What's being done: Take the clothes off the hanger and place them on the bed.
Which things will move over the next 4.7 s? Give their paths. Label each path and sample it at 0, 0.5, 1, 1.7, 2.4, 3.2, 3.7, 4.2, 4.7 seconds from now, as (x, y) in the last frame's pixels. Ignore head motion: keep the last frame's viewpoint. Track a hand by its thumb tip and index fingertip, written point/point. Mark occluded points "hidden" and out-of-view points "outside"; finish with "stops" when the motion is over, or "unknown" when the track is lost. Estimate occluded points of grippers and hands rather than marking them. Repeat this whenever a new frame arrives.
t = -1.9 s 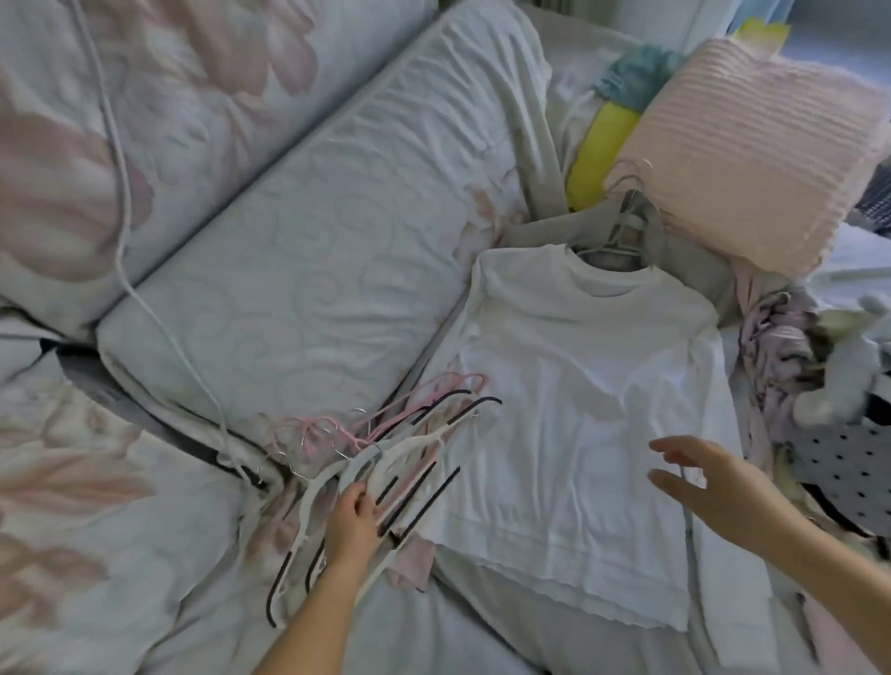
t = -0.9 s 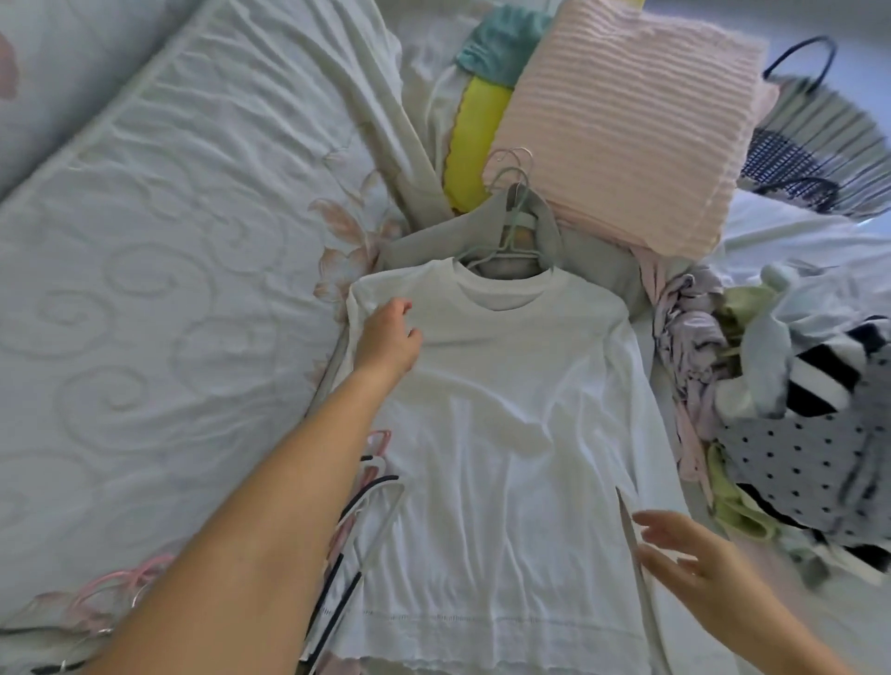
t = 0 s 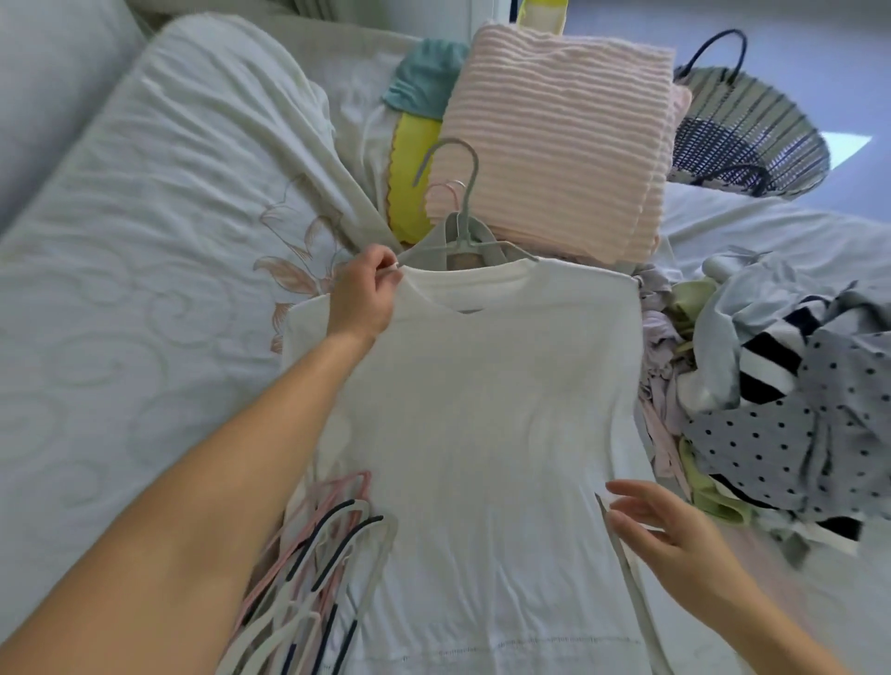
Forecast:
white long-sleeve shirt: (480, 431) (514, 510) (508, 525) (517, 513) (497, 536) stops
gray-green wire hanger: (465, 246) (537, 256) (600, 335) (576, 285) (517, 366) (276, 673) outside (297, 592) (297, 592)
bunch of plastic hangers: (306, 592) (306, 592) (306, 592) (306, 592) (306, 592) (306, 592) outside outside (305, 665)
left hand: (396, 269)/(393, 271) (418, 285)/(412, 283) (346, 345)/(343, 342) (403, 380)/(406, 384) (391, 436)/(379, 392) (88, 654)/(114, 634) (218, 658)/(179, 623) (349, 596)/(309, 515) (351, 559)/(342, 503)
right hand: (590, 520)/(602, 495) (546, 251)/(571, 192) (566, 341)/(572, 336) (592, 304)/(588, 279) (519, 342)/(511, 336) (274, 636)/(288, 656) (264, 662)/(255, 629) (395, 551)/(377, 472) (449, 498)/(435, 414)

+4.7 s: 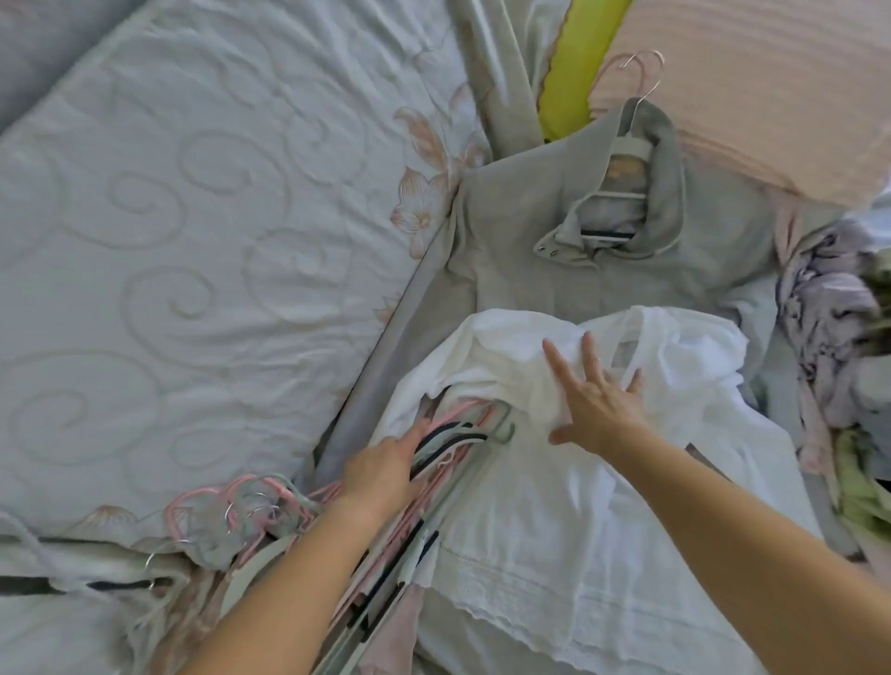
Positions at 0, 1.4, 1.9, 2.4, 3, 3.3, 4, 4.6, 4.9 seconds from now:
white long-sleeve shirt: (592, 494) (595, 475) (832, 483) outside stops
gray zip jacket: (606, 271) (606, 271) (606, 271) (606, 271) (606, 271) (606, 271) (602, 341) (649, 361) (651, 397)
white hanger with black grips: (629, 156) (629, 156) (629, 156) (629, 156) (629, 156) (629, 156) (629, 172) (687, 189) (713, 226)
bunch of plastic hangers: (369, 557) (341, 517) hidden hidden (510, 311) stops
left hand: (423, 468)/(422, 410) (338, 479)/(353, 410) unknown
right hand: (545, 431)/(552, 335) (639, 301)/(640, 294) unknown

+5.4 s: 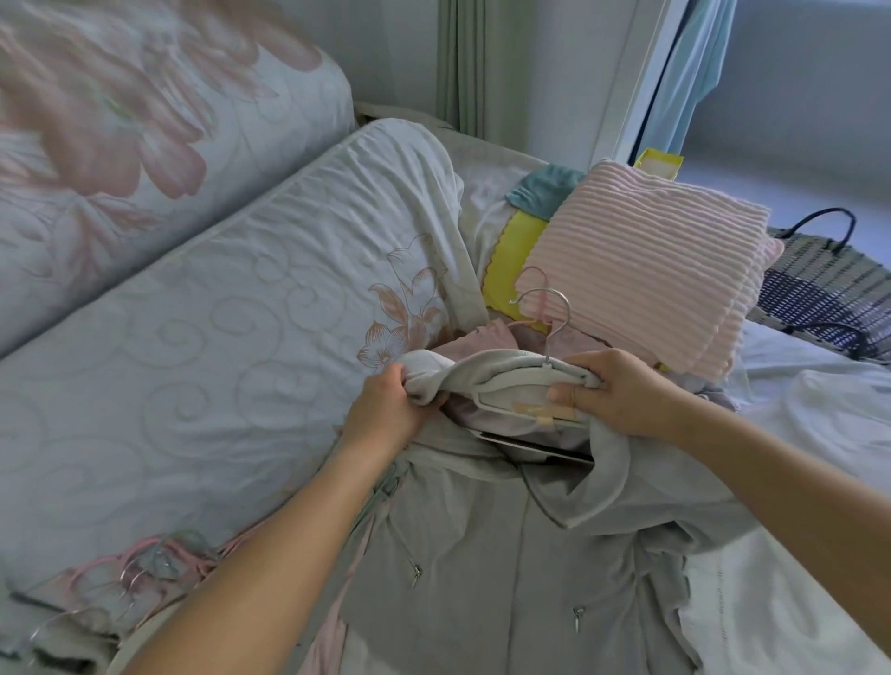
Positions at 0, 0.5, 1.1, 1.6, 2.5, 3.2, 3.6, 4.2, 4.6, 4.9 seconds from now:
gray zip jacket: (522, 529) (530, 526) (533, 528) (535, 534) (532, 540) (531, 547) (536, 541) (532, 526) (537, 527) (541, 526)
white hanger with black grips: (532, 392) (566, 395) (572, 391) (565, 392) (580, 401) (595, 414) (608, 416) (565, 387) (549, 422) (493, 432)
left hand: (448, 390)/(415, 379) (442, 414)/(440, 400) (420, 399)/(443, 381) (461, 428)/(442, 372) (401, 419)/(437, 378) (429, 418)/(445, 411) (437, 416)/(456, 403) (474, 401)/(420, 334) (511, 420)/(505, 413) (422, 433)/(425, 437)
right hand: (542, 392)/(551, 395) (589, 392)/(598, 390) (588, 385)/(588, 393) (595, 394)/(570, 394) (579, 364)/(589, 389) (598, 378)/(615, 402) (617, 386)/(609, 401) (580, 370)/(588, 378) (572, 428)/(570, 407) (620, 432)/(610, 411)

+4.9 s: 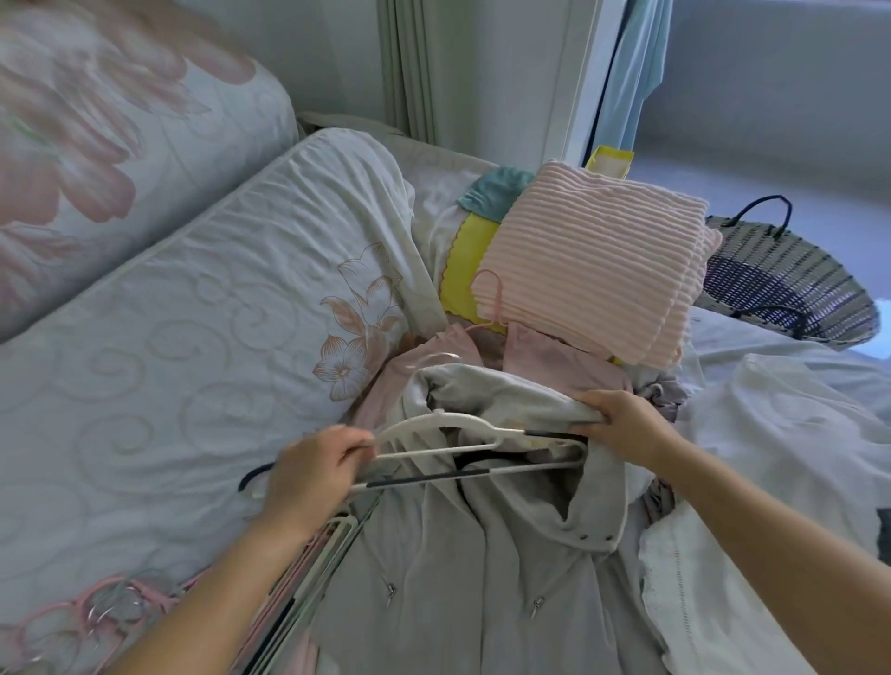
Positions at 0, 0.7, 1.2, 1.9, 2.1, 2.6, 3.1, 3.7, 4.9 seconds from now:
gray zip jacket: (501, 529) (495, 535) (489, 542) (518, 504) (517, 506) (505, 490) (481, 532) stops
white hanger with black grips: (434, 443) (194, 653) (201, 634) hidden hidden hidden hidden hidden hidden
pink zip top: (529, 355) (529, 355) (529, 355) (529, 355) (529, 355) (529, 355) (447, 374) (500, 391) (518, 404)
pink hanger: (494, 322) (494, 322) (494, 322) (494, 322) (494, 322) (496, 324) (489, 358) (538, 360) (430, 421)
left hand: (374, 447)/(379, 450) (180, 659)/(157, 655) (446, 487)/(389, 406) (481, 461)/(460, 436) (495, 464)/(469, 415) (484, 450)/(459, 413) (465, 414)/(428, 385) (464, 372)/(469, 371) (398, 417)/(391, 386)
right hand: (573, 429)/(563, 409) (570, 399)/(562, 393) (505, 424)/(498, 406) (545, 379)/(553, 363) (522, 363)/(532, 339) (493, 338)/(511, 304) (479, 363)/(484, 368) (525, 368)/(524, 369) (426, 409)/(432, 408)

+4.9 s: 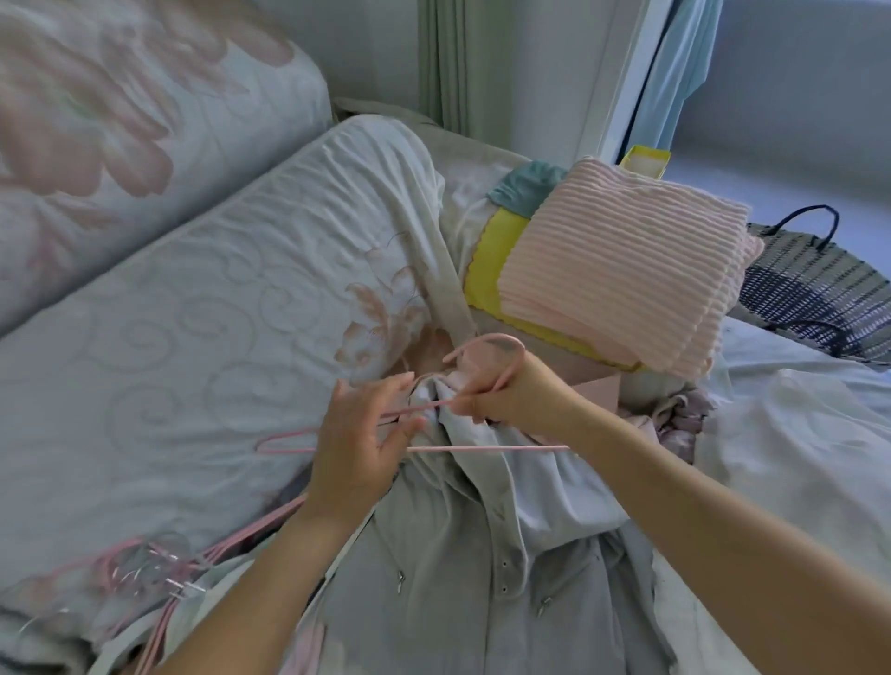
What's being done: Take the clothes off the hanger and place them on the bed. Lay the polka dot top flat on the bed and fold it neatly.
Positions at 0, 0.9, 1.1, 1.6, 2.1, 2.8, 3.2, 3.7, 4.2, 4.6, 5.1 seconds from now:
pink hanger: (452, 415) (199, 662) (186, 655) (186, 655) hidden hidden hidden hidden hidden hidden hidden
gray polka dot top: hidden hidden hidden outside outside (837, 569) (746, 499) (721, 488) (727, 478) (881, 499) hidden
left hand: (420, 409)/(414, 377) (171, 612)/(156, 602) (283, 558)/(272, 535) (503, 476)/(491, 440) outside/(834, 474) outside/(881, 541) (796, 520)/(798, 455) (771, 498)/(785, 429) (757, 491)/(714, 432) outside unknown
right hand: (449, 402)/(455, 402) (369, 538)/(364, 502) (492, 497)/(506, 457) (602, 476)/(622, 433) outside outside (830, 498)/(830, 493) (798, 479)/(829, 495) (815, 439)/(813, 437) outside unknown

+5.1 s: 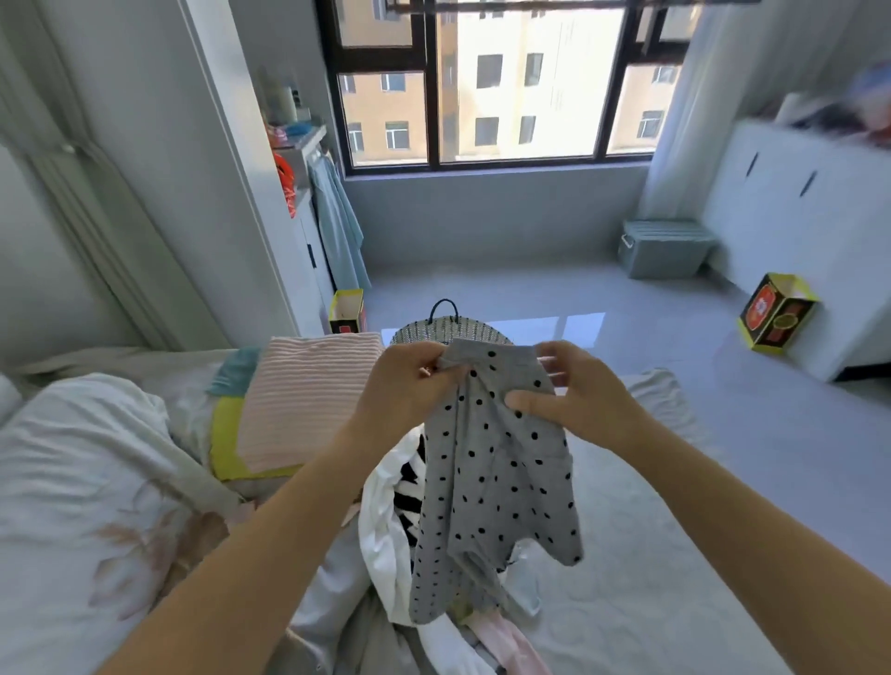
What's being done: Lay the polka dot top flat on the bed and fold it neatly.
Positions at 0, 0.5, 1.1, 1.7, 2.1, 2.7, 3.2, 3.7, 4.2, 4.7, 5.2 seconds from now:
gray polka dot top: (487, 473) (553, 494) (863, 506) (735, 525) (656, 510) (676, 461) (727, 438) (700, 458) (663, 439) (691, 466) (692, 429)
left hand: (471, 365)/(462, 368) (590, 344)/(564, 349) (882, 358)/(779, 319) (767, 275)/(766, 270) (752, 326)/(790, 296) (664, 263)/(776, 270) (541, 250)/(648, 220) (542, 257)/(644, 228) (516, 228)/(614, 191) (542, 286)/(604, 283) (602, 301)/(606, 292)
right hand: (501, 397)/(515, 367) (622, 340)/(643, 354) (827, 309)/(817, 333) (728, 401)/(724, 376) (699, 351)/(720, 378) (780, 418)/(791, 420) outside (858, 289)/(823, 221) (817, 295)/(833, 298) (879, 313)/(871, 333) (828, 310)/(794, 290)

